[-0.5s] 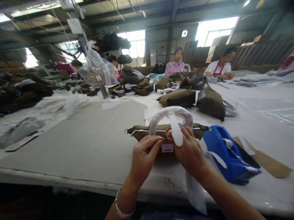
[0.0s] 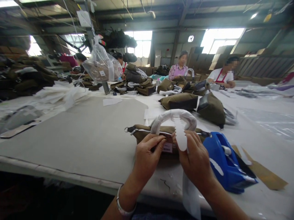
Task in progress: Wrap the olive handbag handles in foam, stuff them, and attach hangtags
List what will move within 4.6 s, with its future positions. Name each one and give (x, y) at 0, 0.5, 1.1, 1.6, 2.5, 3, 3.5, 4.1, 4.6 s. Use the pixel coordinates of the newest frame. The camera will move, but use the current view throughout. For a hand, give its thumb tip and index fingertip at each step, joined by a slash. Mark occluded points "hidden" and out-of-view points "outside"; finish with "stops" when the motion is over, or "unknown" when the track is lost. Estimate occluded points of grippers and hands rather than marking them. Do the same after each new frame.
olive handbag with white zipper: (165, 139) (165, 139) (165, 139) (165, 139) (165, 139) (164, 144) (168, 156) (162, 154) (160, 155)
barcode hangtag: (167, 147) (166, 146) (165, 147) (165, 148) (152, 170) (148, 156) (152, 147) (151, 131) hidden
left hand: (165, 141)/(168, 139) (164, 142)/(167, 139) (160, 145)/(162, 144) (159, 147)/(162, 148) (150, 152)/(144, 139) (146, 140)/(138, 131) (144, 140)/(144, 129) (171, 145)/(169, 133) (168, 149)/(166, 142)
right hand: (180, 140)/(174, 139) (169, 142)/(170, 140) (164, 142)/(167, 137) (166, 145)/(165, 144) (166, 161)/(162, 157) unknown

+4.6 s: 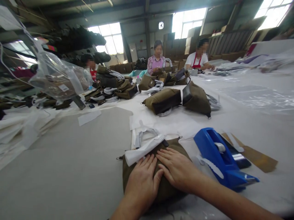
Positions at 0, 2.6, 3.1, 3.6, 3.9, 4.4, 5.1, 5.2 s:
olive handbag with white zipper: (156, 171) (250, 117) stops
olive handbag with black base: (163, 101) (164, 98) (167, 93) (209, 88) stops
left hand: (161, 171)/(158, 158) (154, 101)/(147, 100) (156, 93)/(150, 93) (187, 106)/(188, 101) (167, 113)/(169, 110) (164, 115)/(168, 114) unknown
right hand: (160, 167)/(155, 157) (192, 91)/(190, 93) (182, 84)/(182, 86) (236, 69)/(249, 56) (181, 82)/(180, 78) (160, 89)/(159, 85) (155, 81)/(157, 80) (156, 73)/(158, 72)

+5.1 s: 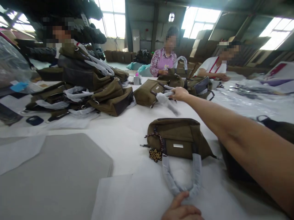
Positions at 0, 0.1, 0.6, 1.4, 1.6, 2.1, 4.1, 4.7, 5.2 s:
olive handbag with leopard charm: (177, 139) (177, 139) (177, 139) (177, 139) (174, 137) (205, 147) hidden hidden hidden
olive handbag with wrapped handles: (149, 94) (150, 89) (243, 91) (200, 110) stops
right hand: (168, 94)/(170, 92) (174, 82)/(177, 80) outside (214, 136)/(208, 129) (189, 160)/(185, 154) (252, 139)/(232, 133) unknown

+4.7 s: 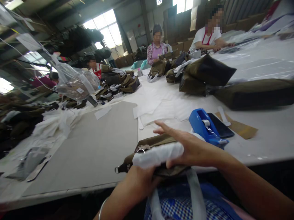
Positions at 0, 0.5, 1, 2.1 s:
olive handbag with leopard charm: (154, 158) (167, 165) (163, 162) (156, 148)
left hand: (164, 175)/(168, 160) (173, 188)/(177, 196) (175, 173)/(178, 171) outside
right hand: (166, 153)/(156, 126) (177, 133)/(172, 133) (175, 133)/(171, 132) (160, 135)/(164, 131)

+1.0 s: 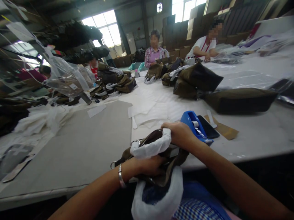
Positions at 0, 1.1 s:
olive handbag with leopard charm: (154, 159) (147, 146)
left hand: (164, 169)/(167, 167) outside
right hand: (166, 132)/(163, 130) (152, 133)/(157, 130)

